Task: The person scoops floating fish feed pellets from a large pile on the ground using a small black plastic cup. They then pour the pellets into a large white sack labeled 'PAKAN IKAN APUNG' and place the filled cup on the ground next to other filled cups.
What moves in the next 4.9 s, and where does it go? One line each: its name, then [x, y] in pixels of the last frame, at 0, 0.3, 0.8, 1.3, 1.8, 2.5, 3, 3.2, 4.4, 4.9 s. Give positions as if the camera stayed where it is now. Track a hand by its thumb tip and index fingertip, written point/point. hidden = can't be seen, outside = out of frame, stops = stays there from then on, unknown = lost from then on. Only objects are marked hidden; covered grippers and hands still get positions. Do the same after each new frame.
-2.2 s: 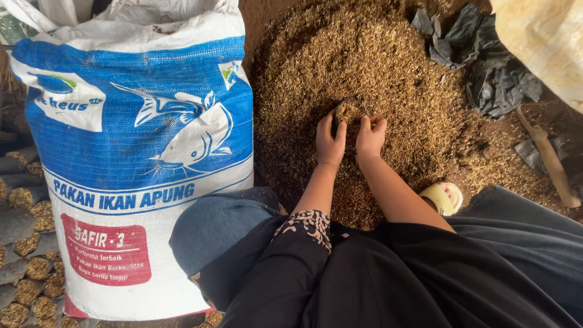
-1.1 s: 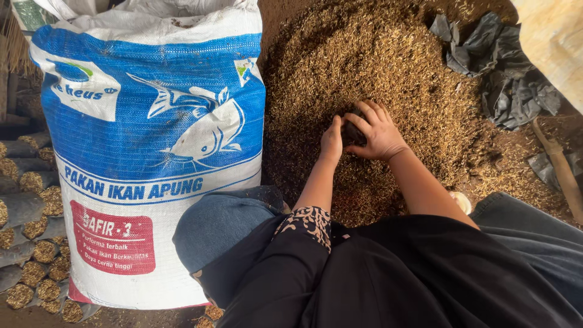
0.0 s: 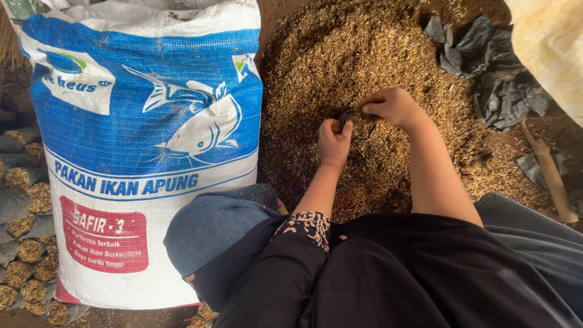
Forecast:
left hand: [350, 124]/[341, 126] [355, 123]/[343, 124] [352, 120]/[344, 116] [359, 110]/[353, 109] [361, 120]/[342, 114] [348, 128]/[343, 135] [352, 117]/[346, 113] [356, 110]/[352, 106] [361, 131]/[352, 148] [349, 126]/[346, 132]
right hand: [367, 108]/[363, 105] [395, 90]/[396, 77] [360, 119]/[374, 109] [367, 112]/[368, 110] [390, 120]/[389, 115] [362, 144]/[360, 121] [379, 123]/[377, 110] [365, 106]/[366, 104] [380, 142]/[382, 131] [362, 127]/[366, 105]

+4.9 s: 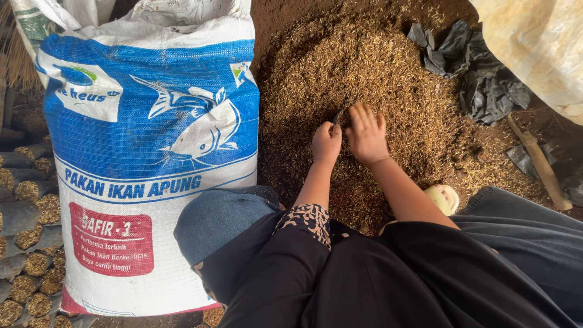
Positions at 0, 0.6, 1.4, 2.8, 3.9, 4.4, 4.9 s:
small black plastic planting bag: [346, 122] [344, 122] [201, 65] outside outside outside outside
left hand: [339, 126]/[336, 132] [337, 124]/[335, 129] [200, 64]/[199, 62] outside outside [154, 294]/[111, 303] [260, 67]/[244, 49]
right hand: [351, 126]/[353, 105] [347, 141]/[344, 101] [222, 104]/[173, 36] outside outside [104, 320]/[85, 312] [279, 65]/[276, 54]

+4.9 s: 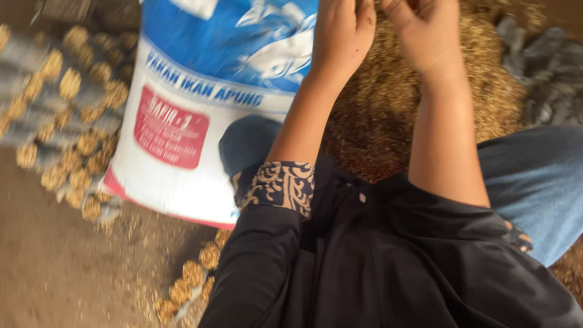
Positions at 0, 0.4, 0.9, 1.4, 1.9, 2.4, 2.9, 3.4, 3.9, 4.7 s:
small black plastic planting bag: [512, 62] [512, 62] [519, 50] [472, 60] [406, 90] [395, 96] [403, 91] [399, 99] [409, 99] [413, 96]
left hand: [368, 3]/outside [431, 62]/[435, 46] [447, 70]/[452, 57] [439, 76]/[439, 79] [393, 83]/[390, 81] [376, 87]/[375, 83] [381, 86]/[378, 83] [379, 91]/[380, 87] [391, 95]/[389, 88] [392, 75]/[386, 87]
right hand: [392, 1]/outside [461, 57]/[462, 52] [494, 68]/[505, 43] [488, 65]/[496, 61] [419, 97]/[420, 91] [412, 85]/[409, 94] [444, 74]/[436, 80] [423, 80]/[417, 83] [427, 76]/[413, 84] [392, 106]/[394, 112]

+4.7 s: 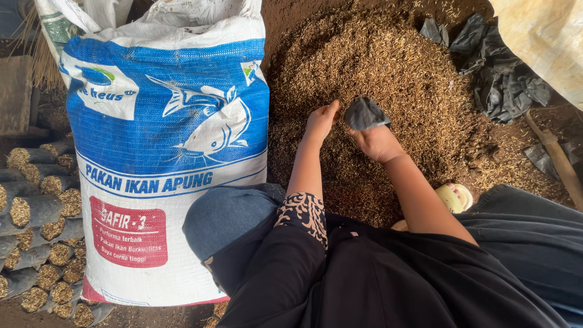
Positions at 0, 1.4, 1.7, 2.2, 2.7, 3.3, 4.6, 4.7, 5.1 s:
small black plastic planting bag: [366, 115] [354, 120] [343, 105] [339, 102] [353, 116] [360, 131] [354, 136] [354, 135] [356, 141]
left hand: [340, 101]/[339, 112] [353, 131]/[352, 102] [326, 98]/[325, 93] [321, 94]/[319, 91] [338, 108]/[338, 102] [349, 121]/[348, 122] [349, 107]/[337, 109] [348, 114]/[334, 130] [348, 137]/[340, 149]
right hand: [350, 131]/[355, 134] [358, 91]/[342, 107] [372, 107]/[371, 107] [349, 148]/[344, 120] [386, 87]/[401, 70] [365, 121]/[355, 104] [373, 139]/[370, 117] [380, 135]/[378, 120] [356, 121]/[352, 114]

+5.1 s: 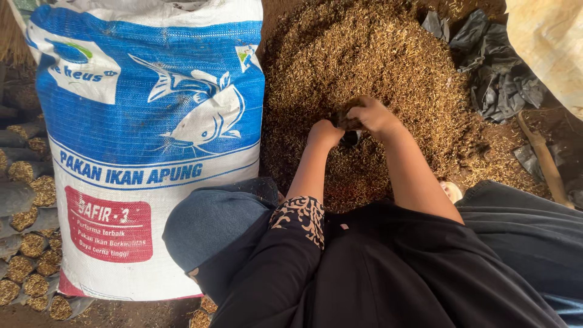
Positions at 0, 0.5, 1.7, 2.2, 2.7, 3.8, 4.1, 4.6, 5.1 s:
small black plastic planting bag: [350, 135] [356, 123] [342, 97] [346, 103] [344, 106] [342, 100] [342, 100] [349, 100] [349, 100]
left hand: [342, 131]/[334, 143] [338, 118]/[338, 125] [330, 97]/[329, 104] [337, 108]/[336, 89] [337, 90]/[334, 88] [333, 114]/[326, 120] [334, 112]/[322, 111] [340, 102]/[328, 109] [341, 106]/[332, 118]
right hand: [352, 114]/[348, 107] [384, 108]/[379, 100] [361, 110]/[367, 95] [381, 68]/[372, 73] [365, 84]/[356, 83] [360, 101]/[372, 93] [358, 104]/[369, 96] [377, 101]/[374, 97] [371, 97]/[369, 91]

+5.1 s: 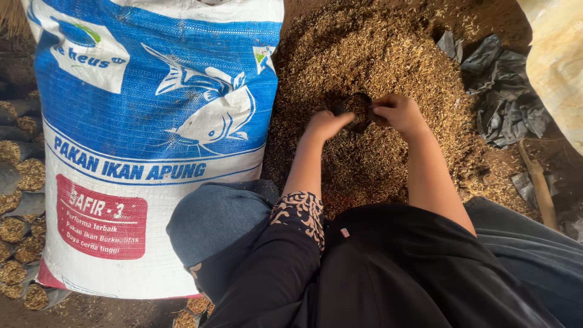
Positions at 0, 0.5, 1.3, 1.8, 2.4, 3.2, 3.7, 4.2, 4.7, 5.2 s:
small black plastic planting bag: [357, 111] [363, 110] [355, 106] [357, 112] [351, 116] [354, 118] [353, 113] [353, 112] [345, 109] [349, 119]
left hand: [349, 117]/[337, 127] [366, 127]/[362, 126] [346, 116]/[345, 118] [350, 111]/[342, 104] [342, 123]/[336, 121] [349, 126]/[351, 121] [347, 120]/[348, 116] [343, 110]/[338, 111] [335, 108]/[329, 108] [339, 115]/[331, 121]
right hand: [380, 111]/[378, 105] [370, 135]/[365, 122] [369, 127]/[354, 118] [371, 123]/[365, 114] [374, 116]/[374, 103] [358, 144]/[358, 126] [352, 134]/[354, 129] [357, 134]/[347, 119] [343, 128]/[342, 122] [361, 120]/[364, 132]

